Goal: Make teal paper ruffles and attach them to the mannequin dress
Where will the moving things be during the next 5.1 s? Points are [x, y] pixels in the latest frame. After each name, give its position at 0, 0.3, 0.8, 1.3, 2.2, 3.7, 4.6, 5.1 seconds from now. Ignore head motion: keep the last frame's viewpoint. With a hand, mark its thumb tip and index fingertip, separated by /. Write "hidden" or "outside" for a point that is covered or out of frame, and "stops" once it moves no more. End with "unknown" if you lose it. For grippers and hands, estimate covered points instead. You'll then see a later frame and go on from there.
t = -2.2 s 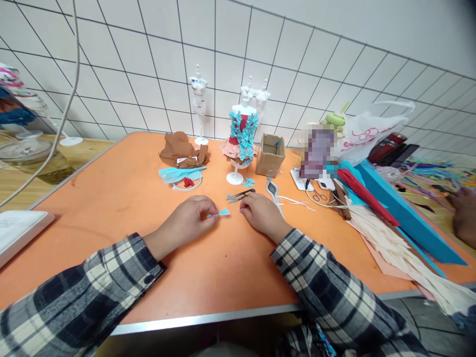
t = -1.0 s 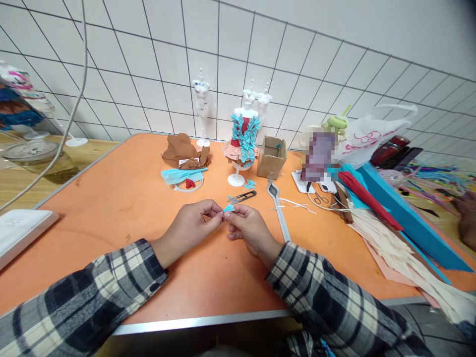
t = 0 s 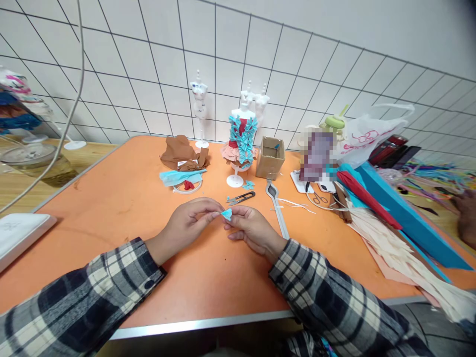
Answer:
small teal paper strip: [226, 214] [227, 230] [227, 226] [226, 212] [228, 237] [227, 219] [229, 216] [227, 219]
left hand: [218, 212]/[223, 216] [215, 223]/[226, 228] [223, 225]/[222, 226] [220, 215]/[220, 217] [219, 232]/[225, 235] [218, 220]/[222, 221] [222, 218]/[221, 221] [224, 219]/[222, 221]
right hand: [224, 218]/[224, 215] [227, 223]/[227, 214] [230, 221]/[225, 220] [229, 218]/[231, 222] [226, 229]/[229, 229] [230, 221]/[224, 215] [235, 213]/[225, 207] [228, 220]/[224, 218]

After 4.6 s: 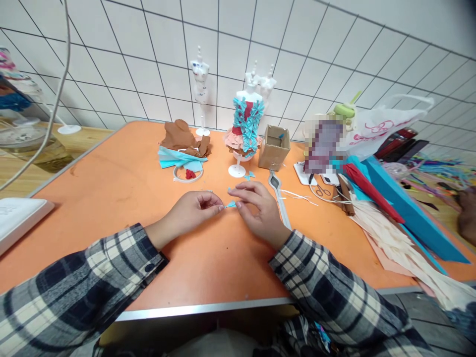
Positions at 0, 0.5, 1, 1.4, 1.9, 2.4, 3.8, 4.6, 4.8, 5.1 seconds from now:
small teal paper strip: [231, 205] [228, 209] [231, 213] [226, 214] [230, 213] [225, 204] [202, 184] [201, 179] [205, 181] [208, 185]
left hand: [224, 207]/[222, 210] [225, 208]/[223, 211] [227, 211]/[224, 216] [228, 212]/[225, 217] [226, 213]/[226, 216] [220, 206]/[219, 213] [210, 189]/[192, 184] [221, 199]/[204, 192] [223, 204]/[204, 194] [222, 206]/[205, 196]
right hand: [237, 203]/[227, 196] [229, 209]/[225, 207] [229, 216]/[228, 212] [231, 214]/[229, 213] [231, 216]/[227, 208] [231, 213]/[227, 199] [221, 205]/[221, 207] [225, 205]/[225, 191] [224, 208]/[226, 195] [224, 207]/[226, 197]

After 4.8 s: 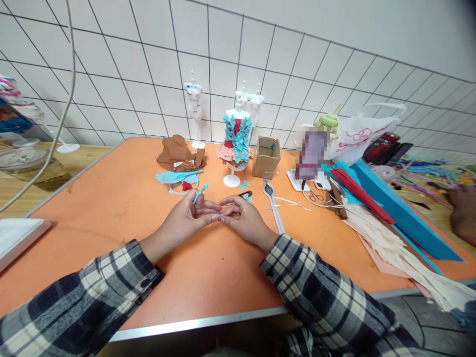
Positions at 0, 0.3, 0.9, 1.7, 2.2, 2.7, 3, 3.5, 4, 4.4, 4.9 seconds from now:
small teal paper strip: [200, 193] [203, 197] [204, 198] [222, 204] [224, 204] [221, 207] [220, 213] [221, 210] stops
left hand: [219, 215]/[199, 205] [218, 216]/[201, 208] [219, 217]/[202, 210] [216, 211]/[221, 213] [218, 213]/[222, 214] [217, 210]/[217, 217] [217, 216]/[214, 224] [221, 215]/[218, 212] [218, 212]/[215, 222] [219, 213]/[218, 217] [220, 211]/[215, 215]
right hand: [219, 218]/[221, 206] [220, 218]/[221, 208] [219, 220]/[217, 219] [220, 209]/[224, 208] [219, 210]/[222, 208] [217, 214]/[222, 211] [216, 217]/[217, 213] [219, 213]/[224, 212] [218, 216]/[222, 212] [217, 216]/[222, 215] [218, 215]/[218, 209]

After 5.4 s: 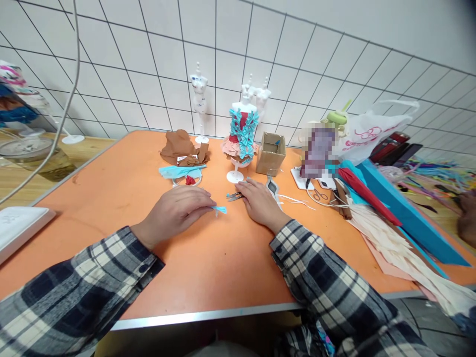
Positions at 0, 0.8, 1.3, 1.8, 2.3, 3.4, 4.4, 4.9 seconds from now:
small teal paper strip: [220, 209] [212, 208] [214, 208] [214, 209] [215, 209] [218, 210] [218, 216] [233, 215]
black thread snips: [238, 195] [240, 207] [235, 213] [230, 219] [228, 218] [228, 219] [235, 205] [244, 201]
left hand: [210, 208]/[216, 207] [205, 210]/[216, 213] [204, 209]/[210, 213] [202, 210]/[210, 214] [203, 208]/[213, 212] [209, 207]/[218, 214] [214, 218]/[221, 226] [214, 216]/[225, 212]
right hand: [245, 197]/[235, 188] [227, 205]/[226, 219] [233, 202]/[228, 220] [228, 208]/[224, 227] [227, 210]/[224, 227] [225, 212]/[224, 229] [228, 208]/[222, 214] [228, 215]/[232, 210]

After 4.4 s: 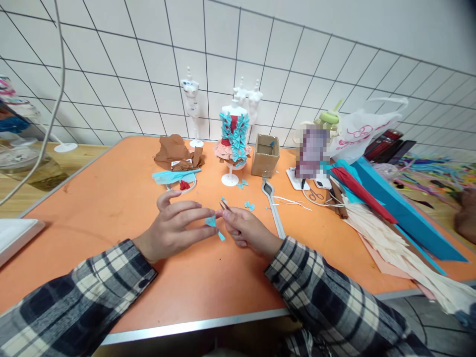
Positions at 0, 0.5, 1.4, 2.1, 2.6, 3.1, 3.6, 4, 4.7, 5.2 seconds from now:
small teal paper strip: [211, 221] [227, 219] [218, 220] [216, 223] [216, 216] [215, 210] [212, 204] [216, 210] [217, 211] [216, 215]
black thread snips: [227, 209] [237, 205] [237, 207] [235, 208] [230, 211] [228, 206] [219, 213] [220, 216] [221, 217] [231, 203]
left hand: [207, 223]/[214, 231] [207, 221]/[218, 217] [216, 223]/[211, 229] [216, 224]/[213, 224] [217, 223]/[219, 224] [211, 213]/[212, 217] [211, 207]/[210, 212] [213, 212]/[214, 219] [214, 213]/[215, 218] [217, 216]/[219, 214]
right hand: [221, 212]/[216, 219] [221, 219]/[226, 215] [222, 217]/[226, 218] [220, 220]/[224, 217] [219, 222]/[218, 220] [228, 207]/[224, 217] [222, 214]/[217, 225] [222, 214]/[219, 226] [221, 214]/[221, 228] [226, 207]/[221, 212]

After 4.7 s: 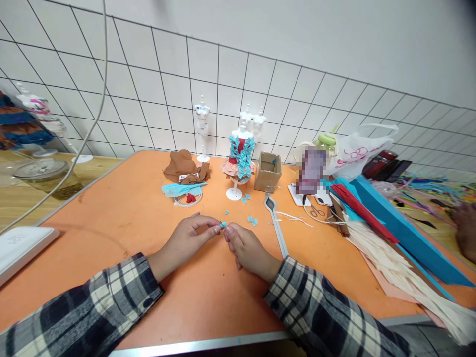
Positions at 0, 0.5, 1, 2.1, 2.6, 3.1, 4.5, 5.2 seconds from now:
small teal paper strip: [223, 225] [222, 229] [222, 230] [226, 231] [218, 234] [222, 231] stops
black thread snips: [227, 231] [237, 218] [234, 227] [241, 224] [237, 227] [239, 225] [227, 232] [227, 234]
right hand: [228, 228]/[227, 242] [232, 221]/[226, 226] [220, 244]/[226, 234] [225, 233]/[227, 230] [227, 233]/[226, 233] [230, 231]/[226, 230] [228, 228]/[225, 246] [226, 229]/[228, 248]

